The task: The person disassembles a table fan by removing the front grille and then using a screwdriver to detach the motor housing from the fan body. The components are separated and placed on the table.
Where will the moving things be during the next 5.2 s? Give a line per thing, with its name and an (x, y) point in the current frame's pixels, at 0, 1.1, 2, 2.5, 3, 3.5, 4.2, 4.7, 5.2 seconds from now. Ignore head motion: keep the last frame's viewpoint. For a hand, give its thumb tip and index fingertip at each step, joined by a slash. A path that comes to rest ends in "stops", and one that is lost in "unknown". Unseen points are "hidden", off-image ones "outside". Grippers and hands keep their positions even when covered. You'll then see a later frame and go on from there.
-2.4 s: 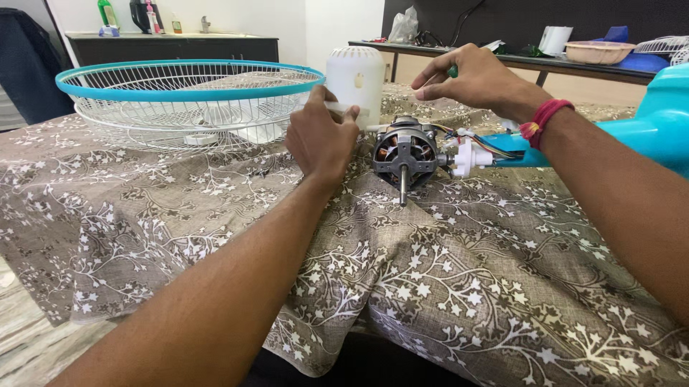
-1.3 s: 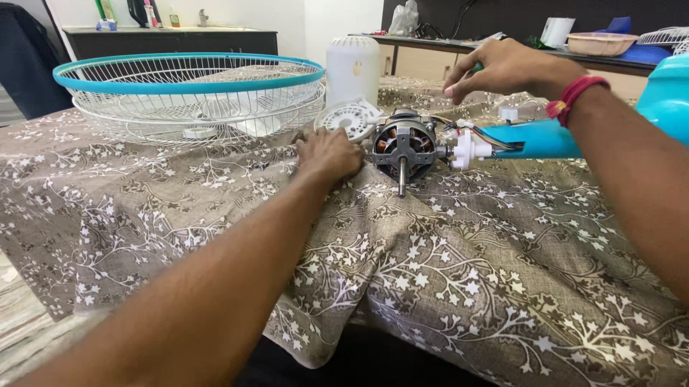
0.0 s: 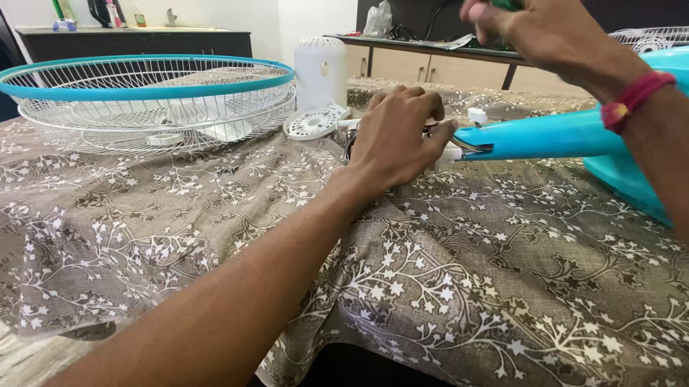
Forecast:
green screwdriver: (504, 5) (513, 102) (517, 104) (521, 100) (519, 97) (516, 104) (521, 94) stops
metal fan motor: (355, 142) (371, 147) stops
left hand: (457, 123)/(440, 120) (459, 134)/(459, 75) (448, 139)/(464, 86) (449, 143)/(459, 127) (444, 145)/(457, 92) (446, 136)/(455, 113) (445, 144)/(481, 83) (441, 143)/(461, 99) (441, 144)/(471, 82)
right hand: (470, 30)/(472, 32) (491, 125)/(484, 107) (489, 122)/(482, 106) (491, 117)/(486, 106) (490, 114)/(489, 102) (482, 121)/(482, 106) (490, 104)/(501, 103) (489, 110)/(486, 97) (491, 117)/(483, 100)

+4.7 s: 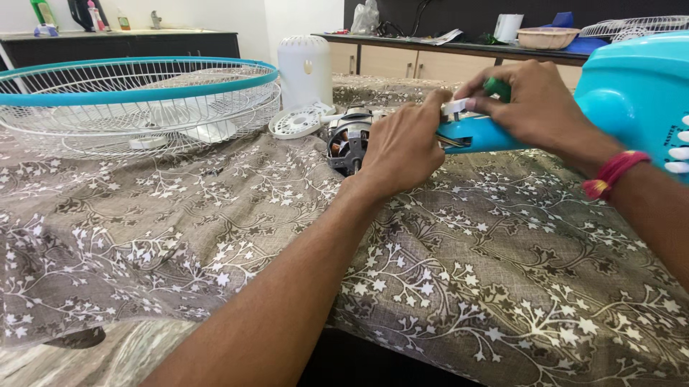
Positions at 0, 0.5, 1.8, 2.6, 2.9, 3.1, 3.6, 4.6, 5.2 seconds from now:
green screwdriver: (496, 88) (495, 93) (492, 97) (495, 96) (493, 95) (498, 87) (492, 96) (505, 79) (498, 56)
white plastic knob with bolt: (455, 108) (458, 108) (458, 107) (458, 105) (453, 107) (457, 106) (453, 101) (356, 57) (291, 120)
metal fan motor: (350, 143) (349, 145) (350, 145) (351, 144) (350, 144) (351, 145) (350, 144) (364, 148) (364, 148)
left hand: (421, 140)/(439, 96) (421, 141)/(447, 80) (418, 143)/(439, 87) (421, 141)/(457, 83) (421, 139)/(439, 82) (423, 142)/(438, 91) (421, 136)/(439, 75) (356, 67)/(356, 62) (257, 148)/(253, 151)
right hand: (466, 107)/(463, 94) (469, 114)/(460, 97) (469, 111)/(471, 99) (471, 107)/(469, 95) (465, 113)/(465, 97) (468, 106)/(467, 96) (464, 108)/(466, 94) (465, 81)/(468, 83) (484, 62)/(483, 44)

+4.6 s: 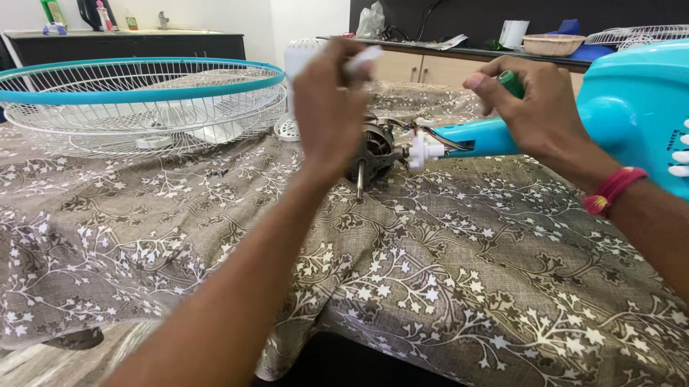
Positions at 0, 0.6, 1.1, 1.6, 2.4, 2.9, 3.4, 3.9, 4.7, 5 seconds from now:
green screwdriver: (510, 84) (504, 61) (485, 73) (469, 75) (475, 75) (468, 75) (466, 75) (459, 77) (459, 83) (457, 107)
white plastic knob with bolt: (363, 60) (297, 122) (256, 160) stops
metal fan motor: (374, 151) (374, 151) (369, 148) (343, 142) stops
left hand: (361, 70)/(362, 64) (261, 149)/(256, 152) (441, 153)/(413, 118) (442, 166)/(424, 123) (442, 176)/(430, 136) (440, 179)/(428, 137) (440, 177)/(427, 134) (441, 175)/(429, 138) stops
right hand: (470, 85)/(473, 87) (490, 67)/(489, 48) (489, 40)/(502, 26) (468, 47)/(474, 25) (475, 46)/(483, 25) (458, 62)/(467, 32) (454, 64)/(465, 29) (450, 68)/(451, 30) (475, 16)/(459, 51) (464, 19)/(472, 53)

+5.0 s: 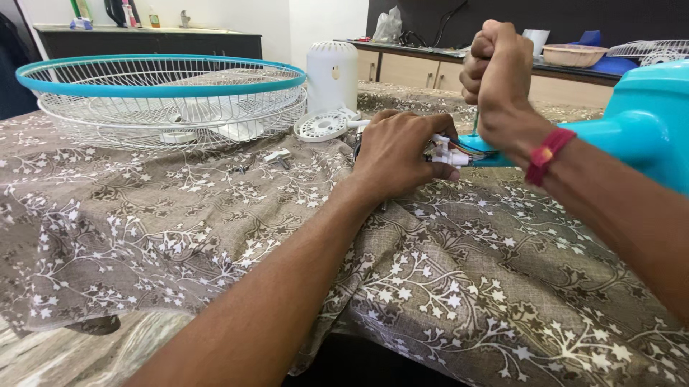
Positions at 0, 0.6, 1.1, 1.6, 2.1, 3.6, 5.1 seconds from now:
green screwdriver: (476, 113) (471, 85) (473, 114) (471, 114) (474, 82) stops
right hand: (488, 25)/(495, 59) (467, 22)/(458, 47) (484, 31)/(500, 57) (462, 25)/(490, 44) (457, 49)/(453, 36) (468, 72)/(474, 37) (465, 80)/(469, 38)

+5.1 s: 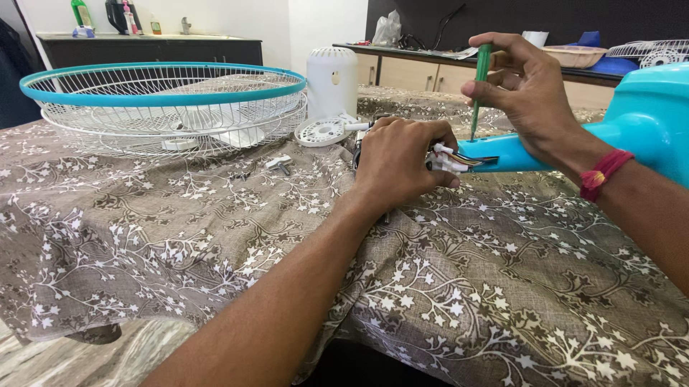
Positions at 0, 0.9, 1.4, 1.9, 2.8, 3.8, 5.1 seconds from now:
right hand: (467, 87)/(471, 46) (481, 82)/(476, 42) (483, 78)/(477, 41) (481, 80)/(478, 37) (462, 97)/(473, 43) (466, 91)/(474, 41) (477, 86)/(477, 40)

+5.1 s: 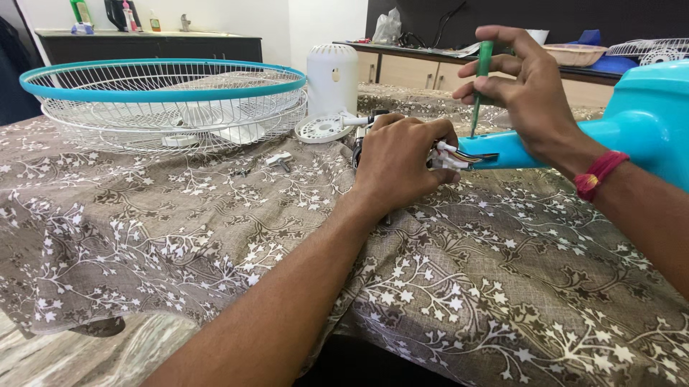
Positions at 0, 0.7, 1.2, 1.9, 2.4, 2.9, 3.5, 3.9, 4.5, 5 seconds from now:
green screwdriver: (480, 86) (478, 85) (481, 85) (483, 85) (493, 75) (543, 194) (507, 196) (509, 196) (498, 196) (500, 200)
left hand: (458, 179)/(449, 146) (457, 179)/(449, 148) (458, 180)/(449, 147) (462, 174)/(448, 149) (464, 171)/(450, 144) (462, 172)/(450, 144) (459, 170)/(451, 144) (458, 169)/(451, 141) (478, 129)/(445, 137) (469, 132)/(467, 126)
right hand: (478, 82)/(479, 35) (466, 87)/(471, 38) (483, 78)/(480, 29) (489, 80)/(474, 37) (494, 64)/(494, 27) (525, 130)/(518, 152) (488, 139)/(477, 167) (494, 135)/(479, 164) (496, 129)/(495, 160) (495, 129)/(494, 162)

